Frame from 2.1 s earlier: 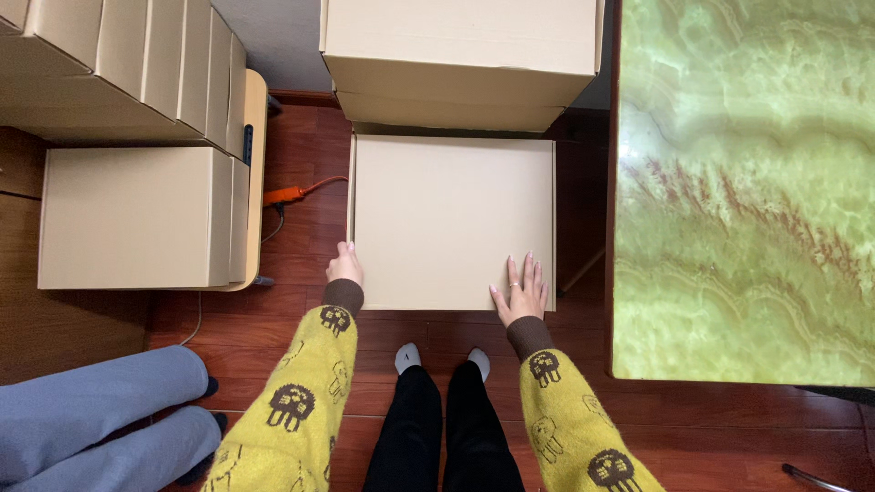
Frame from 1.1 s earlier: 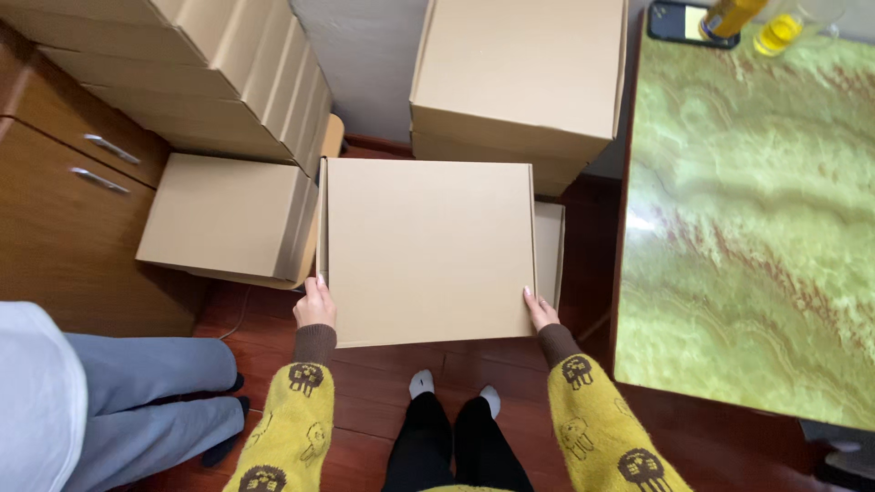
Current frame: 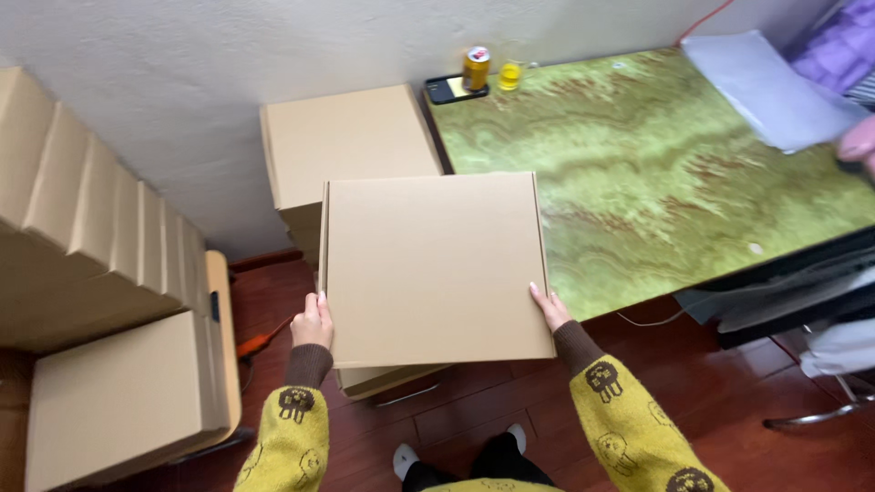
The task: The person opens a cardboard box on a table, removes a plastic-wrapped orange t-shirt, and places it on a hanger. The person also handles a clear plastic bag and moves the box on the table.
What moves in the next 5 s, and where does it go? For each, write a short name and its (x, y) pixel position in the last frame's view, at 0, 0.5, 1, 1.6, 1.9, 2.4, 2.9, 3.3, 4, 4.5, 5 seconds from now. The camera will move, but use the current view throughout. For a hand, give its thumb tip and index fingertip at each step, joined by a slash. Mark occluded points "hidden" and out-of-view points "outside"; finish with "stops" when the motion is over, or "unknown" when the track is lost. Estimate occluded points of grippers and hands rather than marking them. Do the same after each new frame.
flat cardboard mailer box: (435, 269) (501, 271) (564, 249) (588, 208) (594, 187) (608, 170) (607, 169) (627, 169) (690, 162) stops
left hand: (323, 300)/(321, 305) (407, 283)/(402, 290) (483, 250)/(474, 258) (505, 219)/(498, 229) (519, 195)/(513, 206) (534, 179)/(526, 189) (536, 178)/(525, 190) (562, 180)/(552, 194) (634, 179)/(624, 195) (626, 220)/(629, 223) (636, 238)/(633, 237)
right hand: (525, 291)/(546, 291) (578, 278)/(587, 282) (635, 262)/(640, 257) (675, 210)/(676, 216) (676, 190)/(675, 195) (688, 175)/(685, 184) (684, 174)/(679, 183) (701, 167)/(693, 175) (760, 157)/(744, 168) (769, 182)/(761, 184) (779, 193)/(772, 197)

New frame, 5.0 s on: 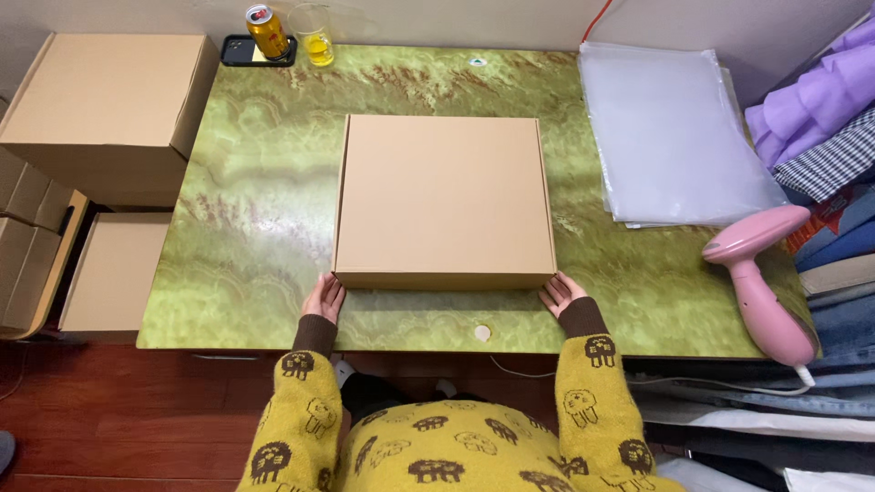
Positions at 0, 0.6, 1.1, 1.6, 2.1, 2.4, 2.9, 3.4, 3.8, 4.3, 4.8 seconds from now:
flat cardboard mailer box: (444, 202) (446, 202) (447, 203) (448, 212) (448, 215) (447, 214) (445, 218) (456, 246) (478, 220) (472, 133) (475, 74)
left hand: (323, 276)/(334, 274) (319, 277)/(329, 274) (321, 278)/(329, 274) (321, 282)/(329, 277) (338, 281)/(336, 271) (331, 271)/(334, 262) (305, 235)/(333, 243) (294, 167)/(318, 187) (269, 76)/(303, 112) (297, 9)/(318, 39) (334, 13)/(343, 31)
right hand: (558, 275)/(557, 277) (573, 273)/(564, 272) (564, 276)/(557, 272) (555, 282)/(555, 276) (554, 286)/(553, 292) (554, 288)/(552, 296) (556, 275)/(551, 273) (589, 194)/(566, 192) (662, 109)/(615, 138) (631, 62)/(602, 84) (594, 62)/(601, 71)

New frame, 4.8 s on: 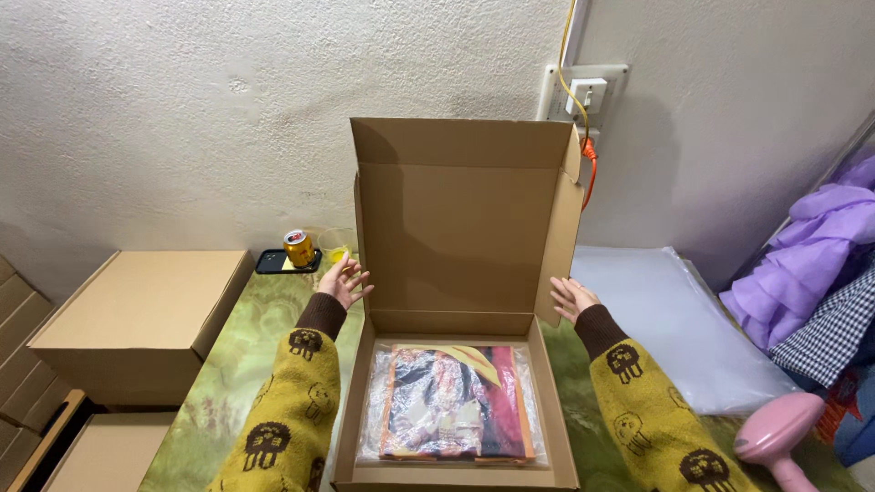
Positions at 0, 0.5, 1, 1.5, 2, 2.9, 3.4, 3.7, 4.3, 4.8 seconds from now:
orange printed t-shirt: (455, 403) (455, 403) (455, 403) (455, 403) (455, 403) (453, 411) (454, 415) (454, 411) (454, 386) (454, 377)
left hand: (352, 251)/(358, 261) (347, 264)/(351, 273) (336, 281)/(343, 290) (343, 338)/(355, 345) (412, 382)/(406, 380) (404, 419)/(387, 399) (403, 423)/(383, 434) (396, 402)/(392, 413) (429, 436)/(400, 382) (416, 408)/(405, 426)
right hand: (562, 276)/(570, 279) (553, 296)/(560, 284) (556, 320)/(552, 310) (569, 382)/(561, 375) (522, 405)/(521, 397) (505, 441)/(530, 396) (503, 446)/(531, 437) (503, 427)/(524, 421) (506, 446)/(511, 434) (504, 418)/(511, 428)

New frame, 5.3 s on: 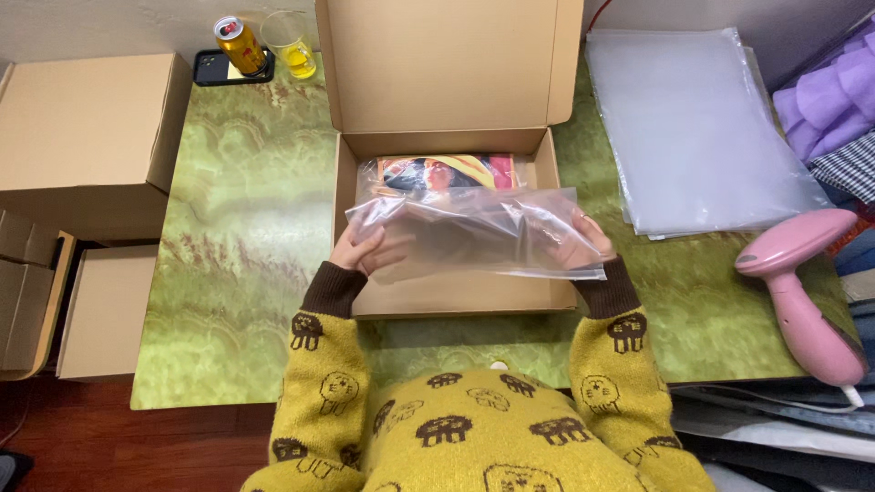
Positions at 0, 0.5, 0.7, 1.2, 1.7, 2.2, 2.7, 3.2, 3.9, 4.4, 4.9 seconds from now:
clear plastic zip bag: (468, 225) (462, 218) (461, 219) (468, 221) (468, 213) (474, 206) (476, 207) (475, 208) (475, 209) (461, 215) (456, 219)
left hand: (392, 231)/(377, 203) (374, 220)/(386, 228) (375, 226)/(395, 224) (370, 229)/(398, 228) (397, 233)/(397, 209) (413, 234)/(416, 230) (427, 244)/(424, 246) (430, 250)/(415, 249) (440, 259)/(416, 272) (404, 245)/(387, 262) (370, 235)/(356, 253)
right hand: (563, 206)/(549, 208) (578, 233)/(567, 231) (572, 246)/(543, 237) (465, 231)/(460, 241) (488, 215)/(483, 231) (416, 239)/(410, 225) (429, 239)/(428, 238) (425, 244)/(429, 247) (430, 253)/(429, 258) (450, 241)/(451, 241) (532, 219)/(534, 219)

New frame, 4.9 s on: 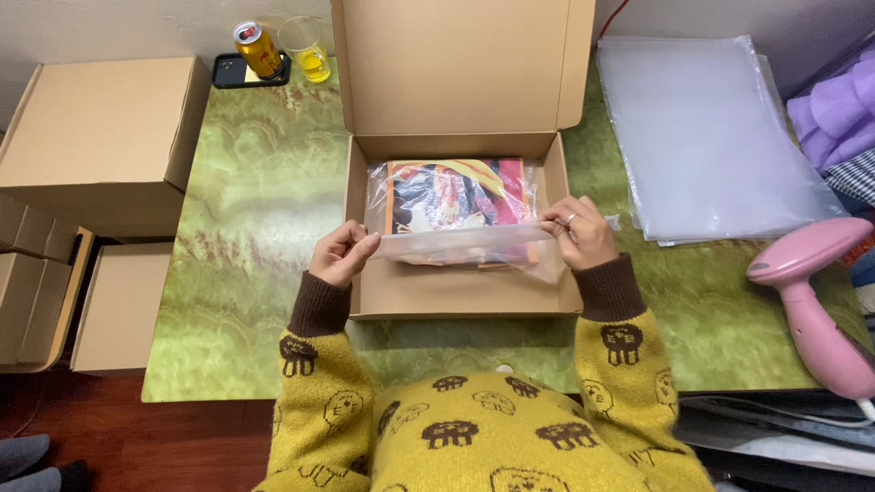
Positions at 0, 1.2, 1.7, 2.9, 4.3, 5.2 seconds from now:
clear plastic zip bag: (465, 225) (462, 238) (446, 245) (467, 238) (452, 212) (511, 175)
orange printed t-shirt: (458, 212) (458, 212) (458, 212) (458, 212) (455, 199) (476, 176)
left hand: (380, 239)/(366, 257) (428, 212)/(417, 207) (522, 248)/(522, 243) (428, 242)/(461, 219) (408, 204)/(419, 196) (385, 166)/(372, 145)
right hand: (540, 226)/(542, 227) (576, 218)/(576, 219) (562, 223)/(561, 222) (471, 265)/(467, 263) (423, 267)/(437, 236) (485, 196)/(493, 204)

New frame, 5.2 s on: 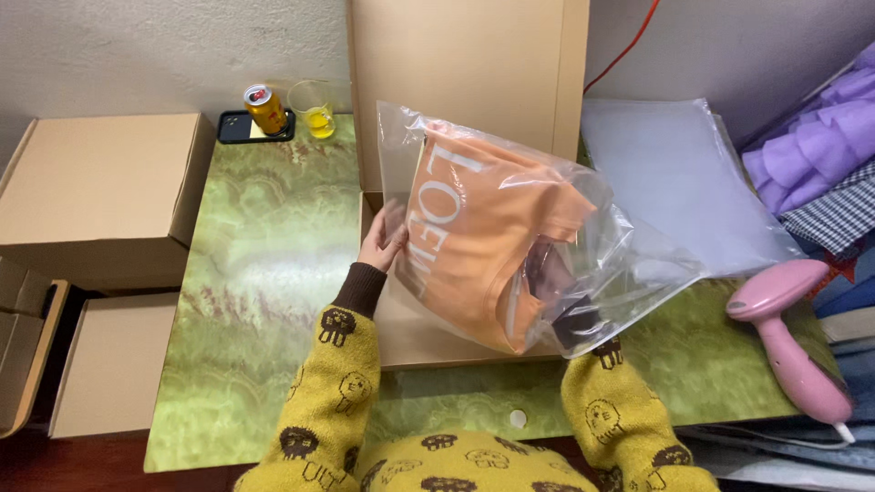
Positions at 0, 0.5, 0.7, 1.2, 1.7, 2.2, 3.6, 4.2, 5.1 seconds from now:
clear plastic zip bag: (520, 232) (530, 255) (513, 265) (486, 266) (443, 260) (444, 268) (444, 268) (444, 268) hidden
orange printed t-shirt: (489, 235) (517, 244) (546, 261) (597, 315) (706, 322) (737, 327) outside outside outside
left hand: (406, 229)/(392, 208) (398, 220)/(403, 230) (383, 219)/(387, 226) (354, 213)/(359, 221) (320, 226)/(329, 226) (340, 262)/(311, 236) outside outside outside
right hand: (496, 252)/(504, 259) (554, 242)/(573, 269) (580, 263)/(592, 287) (654, 308)/(664, 332) (729, 332)/(729, 350) (726, 342)/(724, 352) (277, 464)/(289, 462) outside outside

